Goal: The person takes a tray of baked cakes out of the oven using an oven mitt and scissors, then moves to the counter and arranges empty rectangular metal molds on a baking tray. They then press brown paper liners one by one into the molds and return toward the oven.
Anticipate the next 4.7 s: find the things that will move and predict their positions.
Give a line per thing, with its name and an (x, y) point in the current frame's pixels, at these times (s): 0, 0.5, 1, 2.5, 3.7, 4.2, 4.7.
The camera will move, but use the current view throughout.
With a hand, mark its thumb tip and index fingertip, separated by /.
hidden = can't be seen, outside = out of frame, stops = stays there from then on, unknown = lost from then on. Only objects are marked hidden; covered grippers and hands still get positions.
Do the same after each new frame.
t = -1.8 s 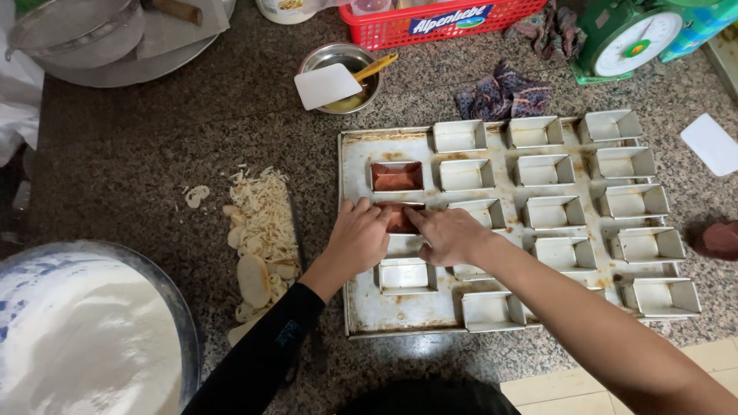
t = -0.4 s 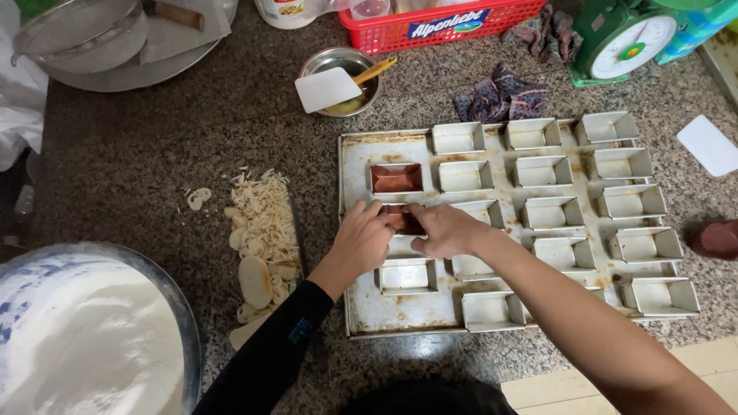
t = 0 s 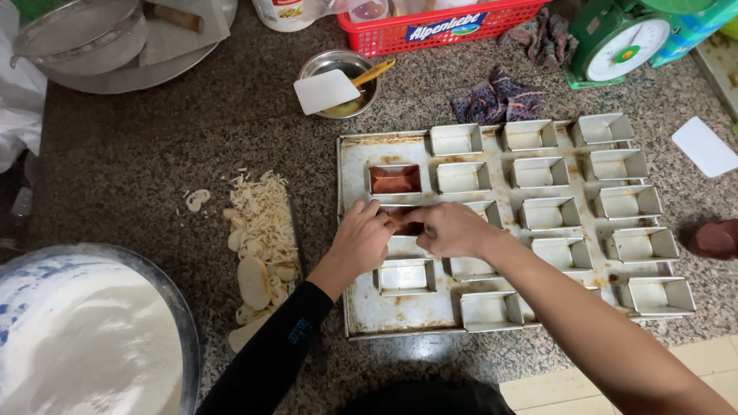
left hand: (380, 241)/(386, 232) (378, 229)/(387, 219) (386, 227)/(385, 221) (362, 219)/(362, 212) (380, 224)/(368, 227) stops
right hand: (425, 241)/(406, 223) (426, 233)/(408, 221) (408, 254)/(407, 240) (441, 214)/(435, 206) (411, 225)/(433, 204) (423, 218)/(434, 202) (425, 217)/(429, 205)

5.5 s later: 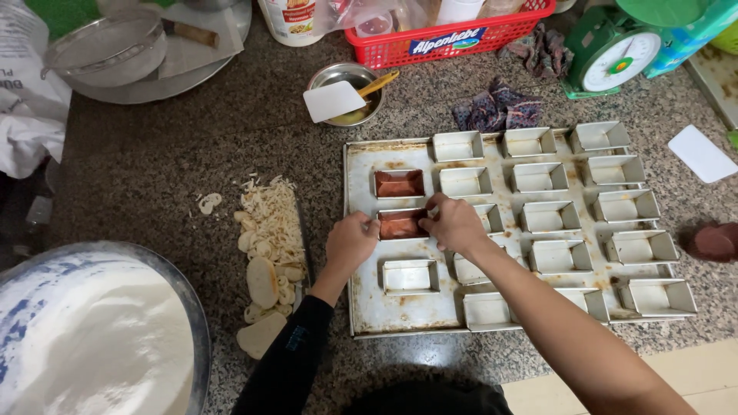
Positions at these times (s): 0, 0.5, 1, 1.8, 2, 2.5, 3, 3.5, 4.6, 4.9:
left hand: (377, 222)/(370, 225) (371, 205)/(367, 207) (380, 195)/(397, 185) (385, 196)/(382, 186) (384, 197)/(382, 182) (384, 203)/(376, 205) (376, 198)/(378, 188) (380, 201)/(373, 202) (376, 204)/(380, 200) (365, 203)/(377, 194)
right hand: (421, 221)/(430, 211) (428, 202)/(432, 194) (424, 202)/(410, 190) (425, 207)/(416, 196) (426, 210)/(405, 189) (424, 216)/(399, 192) (430, 210)/(411, 190) (425, 215)/(405, 197) (418, 220)/(399, 199) (419, 219)/(401, 190)

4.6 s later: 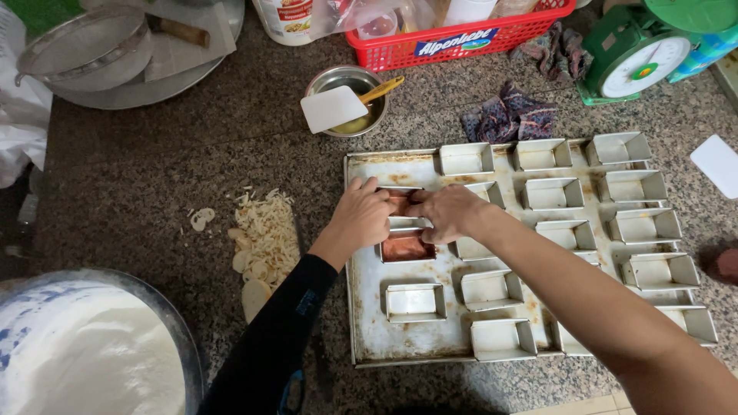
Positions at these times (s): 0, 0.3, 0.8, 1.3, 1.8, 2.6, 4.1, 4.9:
left hand: (381, 222)/(386, 217) (370, 220)/(382, 210) (370, 224)/(373, 222) (368, 223)/(372, 222) (369, 215)/(388, 207) (366, 211)/(366, 171) outside unknown
right hand: (426, 241)/(405, 216) (427, 240)/(408, 207) (428, 235)/(407, 200) (424, 224)/(404, 189) (424, 207)/(407, 190) (442, 205)/(433, 184) unknown

